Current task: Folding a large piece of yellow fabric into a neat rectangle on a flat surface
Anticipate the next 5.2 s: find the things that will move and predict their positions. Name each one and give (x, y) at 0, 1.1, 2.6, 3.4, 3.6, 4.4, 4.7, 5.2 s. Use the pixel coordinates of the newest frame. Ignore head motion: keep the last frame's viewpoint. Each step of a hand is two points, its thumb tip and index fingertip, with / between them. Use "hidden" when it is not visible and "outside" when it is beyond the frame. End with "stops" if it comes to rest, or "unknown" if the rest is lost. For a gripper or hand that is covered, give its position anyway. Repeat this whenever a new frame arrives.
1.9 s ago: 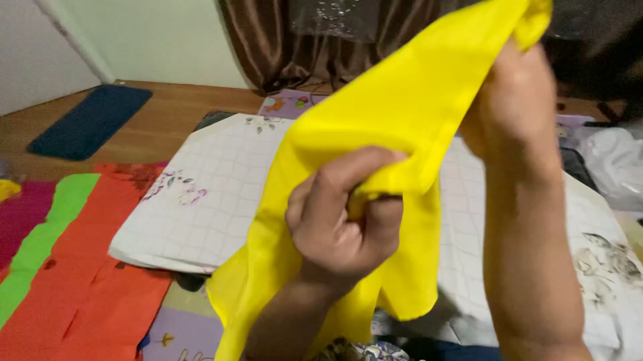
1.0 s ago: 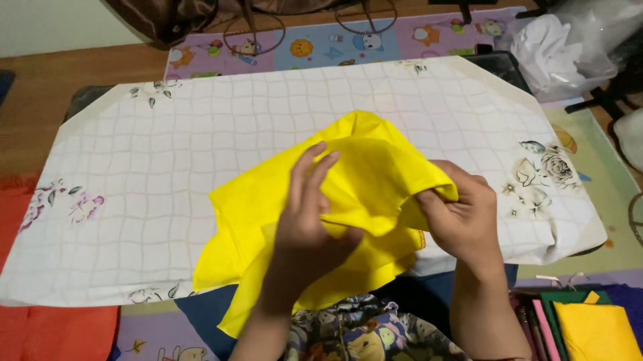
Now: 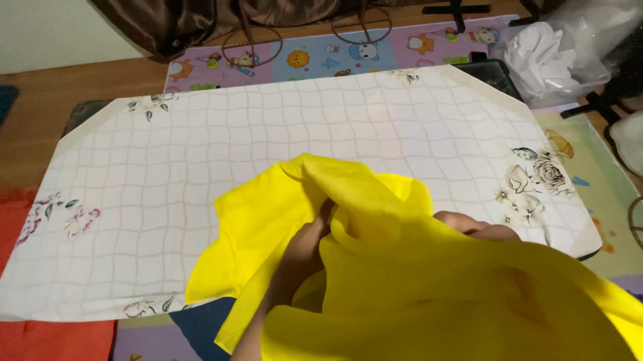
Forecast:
large yellow fabric: (387, 256) (354, 158) (324, 184) (333, 189) (319, 190) (303, 198) (272, 215) (261, 217)
left hand: (335, 218)/(314, 181) (340, 213)/(322, 162) (173, 208)/(187, 193) (187, 253)/(192, 249) (148, 255)/(128, 239) (133, 246)/(143, 259) (43, 287)/(69, 309) (56, 293)/(80, 312)
right hand: (364, 214)/(352, 165) (355, 200)/(356, 173) (397, 254)/(380, 231) (205, 300)/(190, 244) (208, 269)/(191, 258) (191, 204)/(199, 196) (224, 189)/(219, 182) (196, 207)/(198, 193)

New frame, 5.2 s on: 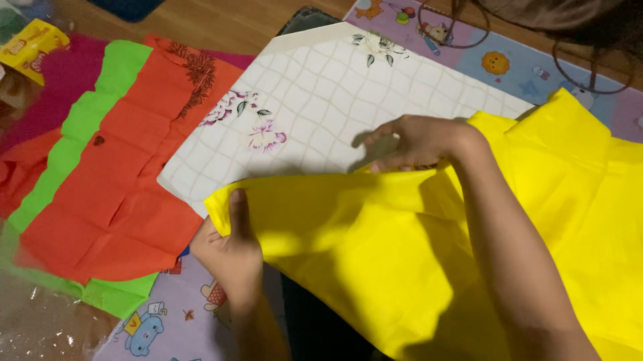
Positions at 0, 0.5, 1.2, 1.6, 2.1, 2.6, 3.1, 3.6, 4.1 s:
large yellow fabric: (457, 236) (463, 235) (491, 204) (486, 208) (482, 209) (477, 224) (463, 205) (458, 190) (458, 186)
left hand: (235, 188)/(247, 218) (240, 200)/(246, 199) (257, 214)/(256, 228) (266, 217)/(234, 195) (332, 197)/(325, 169) (347, 199)/(347, 170) (392, 217)/(402, 193) (483, 257)/(483, 238) outside/(611, 313)
right hand: (376, 173)/(373, 154) (410, 175)/(415, 185) (371, 79)/(374, 79) (365, 122)/(351, 99) (353, 175)/(352, 147) (390, 217)/(409, 191) (425, 255)/(443, 225) (514, 278)/(514, 261) (620, 312)/outside

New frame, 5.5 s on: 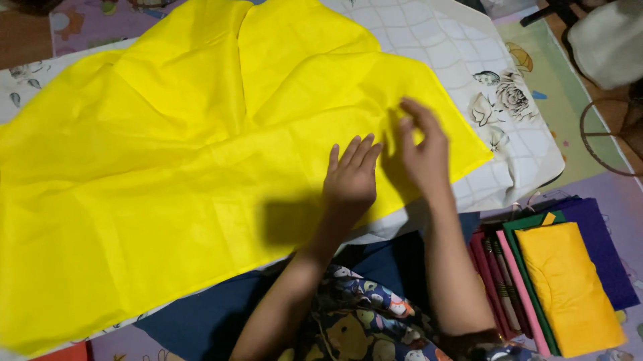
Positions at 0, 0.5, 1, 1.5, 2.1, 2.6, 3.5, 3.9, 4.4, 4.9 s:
large yellow fabric: (216, 155) (207, 148) (203, 153) (234, 139) (236, 148) (246, 152) (229, 162) (240, 155) (205, 164) (229, 156)
left hand: (372, 162)/(377, 143) (341, 159)/(326, 137) (265, 99)/(261, 89) (352, 96)/(355, 63) (308, 176)/(290, 146) (250, 211)/(226, 184) (139, 210)/(125, 187) (221, 218)/(201, 189) (251, 214)/(240, 177) (360, 194)/(355, 161)
right hand: (406, 119)/(410, 97) (443, 111)/(448, 95) (403, 80)/(417, 74) (379, 106)/(381, 75) (447, 143)/(462, 119) (331, 188)/(333, 159) (276, 187)/(283, 159) (270, 203)/(270, 171) (286, 186)/(284, 154) (350, 186)/(341, 156)

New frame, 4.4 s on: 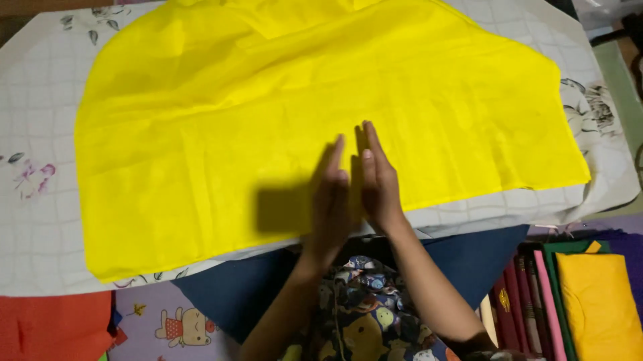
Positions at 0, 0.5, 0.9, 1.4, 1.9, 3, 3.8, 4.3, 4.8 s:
large yellow fabric: (301, 120) (317, 119) (307, 118) (304, 113) (295, 111) (304, 118) (305, 136) (306, 135) (307, 126)
left hand: (333, 174)/(330, 139) (434, 179)/(435, 146) (446, 194)/(449, 154) (442, 197)/(441, 161) (445, 204)/(445, 163) (428, 152)/(428, 115) (268, 173)/(257, 150) (215, 215)/(191, 185) (253, 236)/(249, 230)
right hand: (370, 155)/(372, 125) (424, 171)/(420, 140) (507, 143)/(515, 119) (412, 116)/(407, 93) (530, 110)/(537, 97) (442, 136)/(436, 114) (295, 174)/(293, 149) (289, 211)/(276, 176) (288, 242)/(273, 206)

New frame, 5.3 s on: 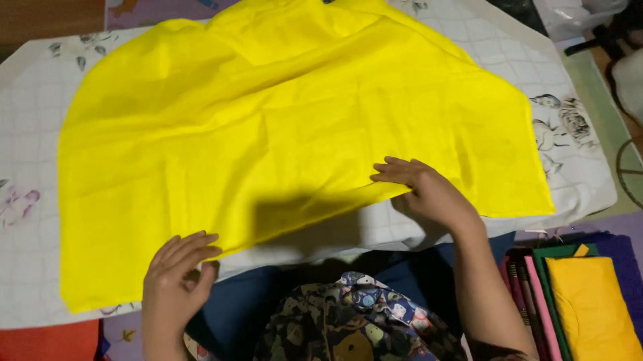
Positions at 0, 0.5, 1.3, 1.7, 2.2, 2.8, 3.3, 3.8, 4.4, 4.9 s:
large yellow fabric: (291, 135) (254, 150) (268, 138) (265, 141) (264, 139) (261, 147) (288, 145) (282, 146) (294, 158) (307, 166)
left hand: (213, 263)/(218, 254) (428, 160)/(440, 142) (437, 142)/(440, 122) (436, 143)/(437, 121) (435, 143)/(438, 124) (340, 177)/(344, 164) (275, 239)/(271, 217) (425, 209)/(425, 172) (400, 229)/(406, 220) (377, 277)/(376, 271)
right hand: (404, 203)/(373, 180) (476, 66)/(494, 60) (446, 67)/(462, 46) (484, 43)/(501, 22) (454, 69)/(472, 77) (499, 142)/(512, 142) (525, 184)/(525, 196) (590, 184)/(571, 172) (637, 197)/(628, 153) outside

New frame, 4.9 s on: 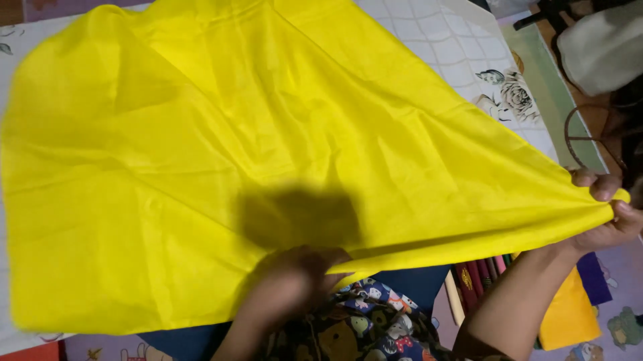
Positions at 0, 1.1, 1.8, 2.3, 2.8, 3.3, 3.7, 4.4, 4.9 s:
large yellow fabric: (261, 165) (216, 151) (213, 150) (208, 149) (204, 138) (210, 128) (210, 125) (220, 134) (215, 133)
left hand: (341, 274)/(341, 267) (329, 216)/(327, 204) (334, 156)/(305, 111) (334, 161)/(302, 109) (337, 164)/(300, 111) (335, 167)/(302, 112) (334, 162)/(300, 111) (337, 153)/(313, 133) (335, 184)/(326, 169)
right hand: (620, 204)/(596, 197) (406, 60)/(409, 59) (332, 107)/(319, 79) (386, 22)/(398, 27) (353, 23)/(377, 29) (374, 4)/outside outside (442, 91)/(447, 72) (470, 118)/(469, 118)

